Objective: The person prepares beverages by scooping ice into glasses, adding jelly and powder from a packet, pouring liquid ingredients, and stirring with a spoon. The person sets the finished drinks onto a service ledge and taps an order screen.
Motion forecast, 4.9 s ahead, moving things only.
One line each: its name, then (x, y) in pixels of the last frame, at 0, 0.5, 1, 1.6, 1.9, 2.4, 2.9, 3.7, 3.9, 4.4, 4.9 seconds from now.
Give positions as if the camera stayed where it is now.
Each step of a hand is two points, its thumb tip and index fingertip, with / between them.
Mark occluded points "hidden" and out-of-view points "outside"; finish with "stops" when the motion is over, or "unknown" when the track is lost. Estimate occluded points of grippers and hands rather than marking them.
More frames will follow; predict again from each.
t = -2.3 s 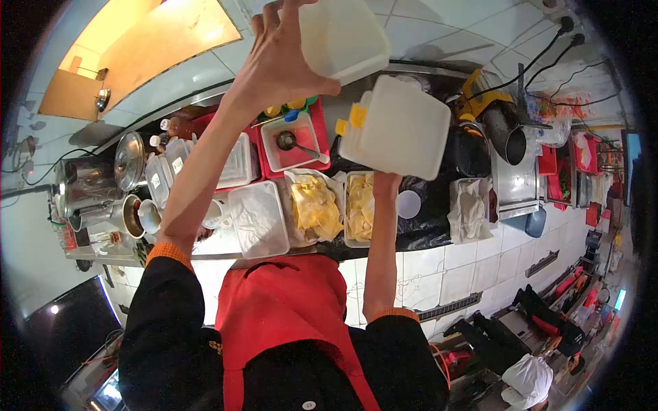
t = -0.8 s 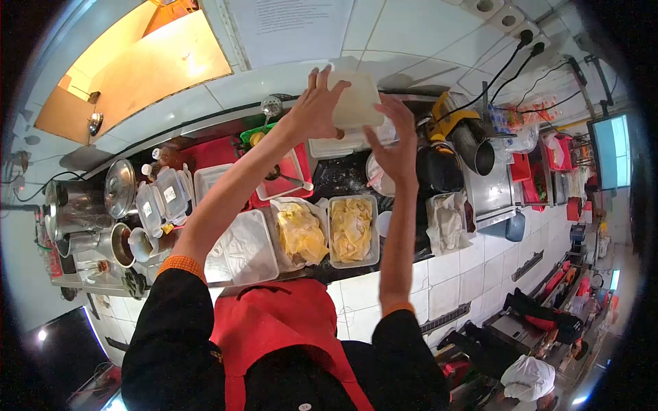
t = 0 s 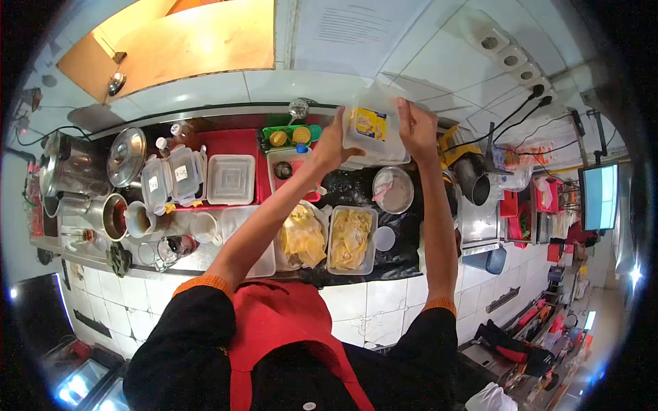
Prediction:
translucent storage tub lid: (399, 98) (411, 95) (419, 100) (383, 112) stops
yellow and blue sachet: (368, 123) (379, 129) (360, 116) (290, 80) (192, 170) (176, 261) (174, 287) (225, 271) (229, 275) (236, 269) (213, 274)
black-handled scissors: hidden hidden hidden hidden hidden (281, 121) (258, 121) (253, 291) (252, 290) (254, 286) (252, 268)
left hand: (362, 142)/(349, 102) (374, 122)/(378, 116) (373, 123)/(374, 115) (292, 77)/(286, 70) (190, 161)/(195, 152) (175, 245)/(182, 245) (173, 274)/(180, 272) (228, 265)/(232, 263) (232, 271)/(236, 269) (240, 266)/(244, 263) (214, 275)/(220, 265)
right hand: (395, 103)/(397, 106) (420, 101)/(414, 102) (426, 110)/(418, 107) (376, 122)/(379, 113) (352, 132)/(358, 119) (257, 131)/(267, 132) (260, 123)/(261, 113) (250, 306)/(252, 294) (249, 300)/(260, 299) (250, 294)/(269, 300) (256, 275)/(265, 272)

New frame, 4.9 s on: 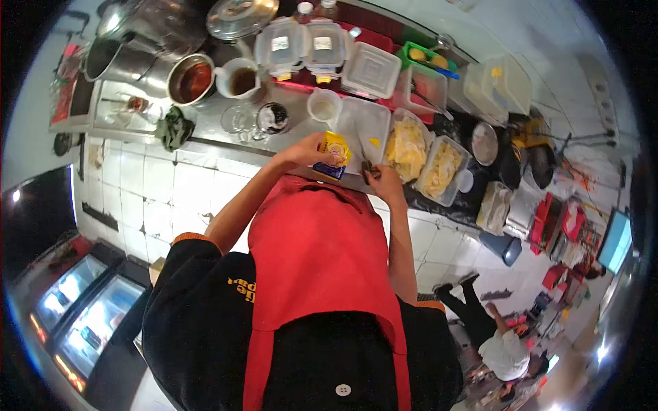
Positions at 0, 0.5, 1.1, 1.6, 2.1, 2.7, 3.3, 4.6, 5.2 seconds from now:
yellow and blue sachet: (333, 155) (265, 114) (264, 110) (268, 108) (267, 110) stops
black-handled scissors: (366, 162) (319, 144) stops
left hand: (339, 156)/(340, 149) (263, 120)/(261, 109) (254, 111)/(253, 111) (254, 111)/(259, 104) (260, 108)/(261, 102) (255, 110)/(260, 103) (252, 111)/(258, 103) (254, 113)/(260, 106) (258, 113)/(262, 107)
right hand: (367, 171)/(374, 171) (273, 108)/(267, 97) (276, 105)/(273, 103) (278, 102)/(272, 100) (277, 107)/(273, 103) stops

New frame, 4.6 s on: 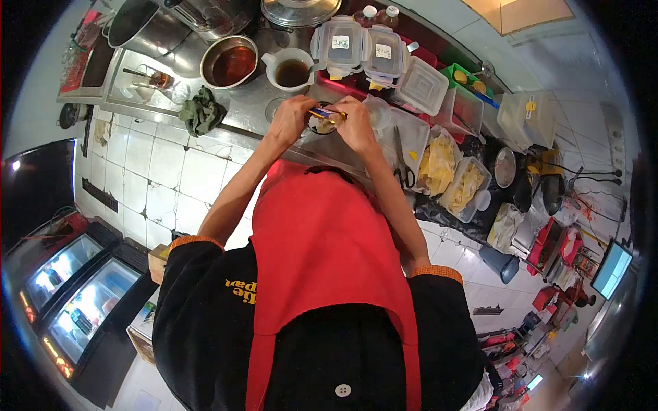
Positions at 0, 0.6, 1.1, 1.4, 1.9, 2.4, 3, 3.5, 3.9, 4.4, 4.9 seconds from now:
yellow and blue sachet: (325, 113) (324, 113) (328, 110) (326, 113) (394, 135) (408, 164) (411, 156) (414, 150) stops
long metal ladle: hidden hidden hidden hidden hidden hidden hidden hidden hidden (216, 37) (227, 69)
left hand: (310, 110)/(317, 104) (314, 111)/(320, 105) (316, 108)/(322, 103) (319, 111)/(322, 105) (227, 138)/(229, 134) (220, 117)/(219, 113) (215, 81)/(213, 87) (214, 79)/(215, 81) (216, 79)/(220, 75) (212, 75)/(214, 72) (203, 72)/(197, 77)
right hand: (333, 111)/(328, 104) (337, 113)/(332, 106) (338, 114)/(334, 105) (338, 115)/(332, 105) (398, 138)/(390, 138) (420, 152)/(403, 159) unknown

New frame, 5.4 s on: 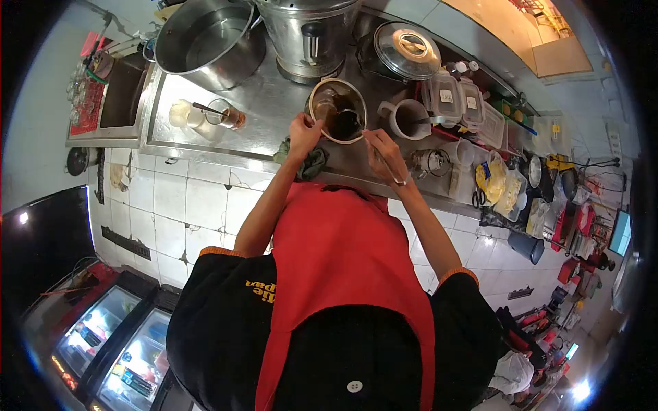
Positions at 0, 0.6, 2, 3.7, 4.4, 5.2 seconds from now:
long metal ladle: (368, 142) (386, 133) (407, 198) hidden hidden hidden
steel boiler lid with black knob: outside outside outside outside outside (178, 139)
clear plastic measuring jug: (462, 154) (462, 154) (462, 154) (462, 154) (461, 154) outside
left hand: (321, 118)/(312, 122) (323, 128)/(314, 131) (316, 122)/(311, 124) outside outside (158, 139)/(151, 122)
right hand: (370, 139)/(365, 130) (395, 124)/(392, 118) (399, 218)/(397, 207) outside (465, 165)/(465, 167) outside

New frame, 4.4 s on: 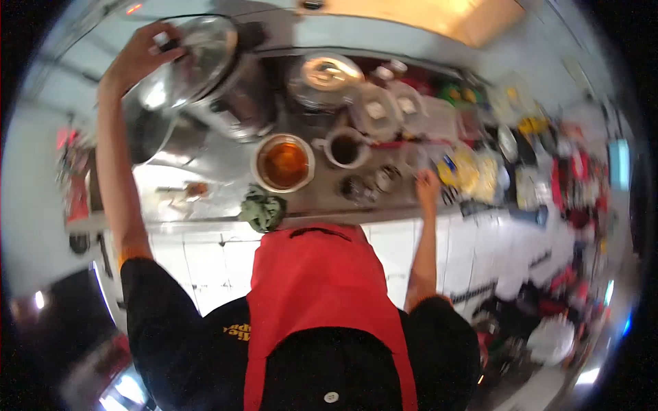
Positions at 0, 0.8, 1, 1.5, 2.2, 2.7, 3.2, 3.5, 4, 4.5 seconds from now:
steel boiler lid with black knob: (185, 60) (146, 231) (171, 256) (217, 233) (222, 208) (229, 197) stops
clear plastic measuring jug: (413, 160) (193, 64) (207, 70) (201, 70) (349, 83) (375, 209) (376, 212) (381, 210) (377, 210) (370, 215)
left hand: (175, 46)/(176, 34) (128, 241)/(119, 230) (156, 265)/(146, 256) (204, 241)/(196, 229) (217, 207)/(211, 198) (226, 196)/(219, 189) (226, 198)/(219, 192) (230, 229)/(226, 222) outside (142, 328)/(138, 323)
right hand: (420, 170)/(422, 171) (181, 49)/(191, 46) (180, 71)/(192, 65) (196, 54)/(204, 59) (398, 95)/(387, 106) (393, 213)/(389, 219) (385, 208)/(385, 211) (389, 203)/(389, 205) (386, 202)/(387, 206) (379, 210)/(376, 212)

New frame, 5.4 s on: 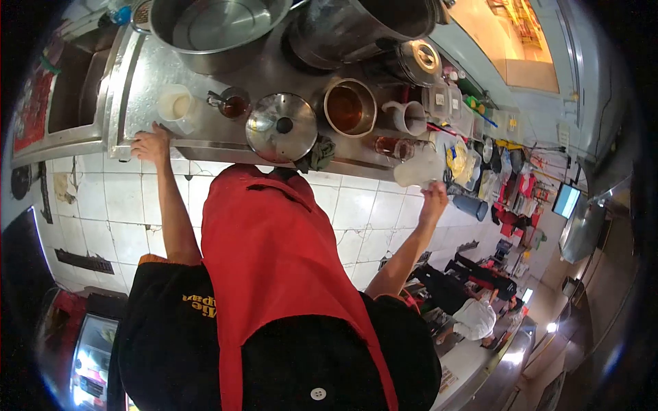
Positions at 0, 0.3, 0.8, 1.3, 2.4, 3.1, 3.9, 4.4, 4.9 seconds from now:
clear plastic measuring jug: (418, 167) (463, 101) (409, 12) outside (363, 46) (436, 182) (439, 178) stops
right hand: (437, 180)/(433, 180) (498, 125)/(488, 129) outside (206, 5)/(214, 2) (398, 85)/(386, 91) (448, 188)/(445, 188) (451, 178)/(448, 181) (453, 178)/(450, 178) (452, 178)/(447, 185)

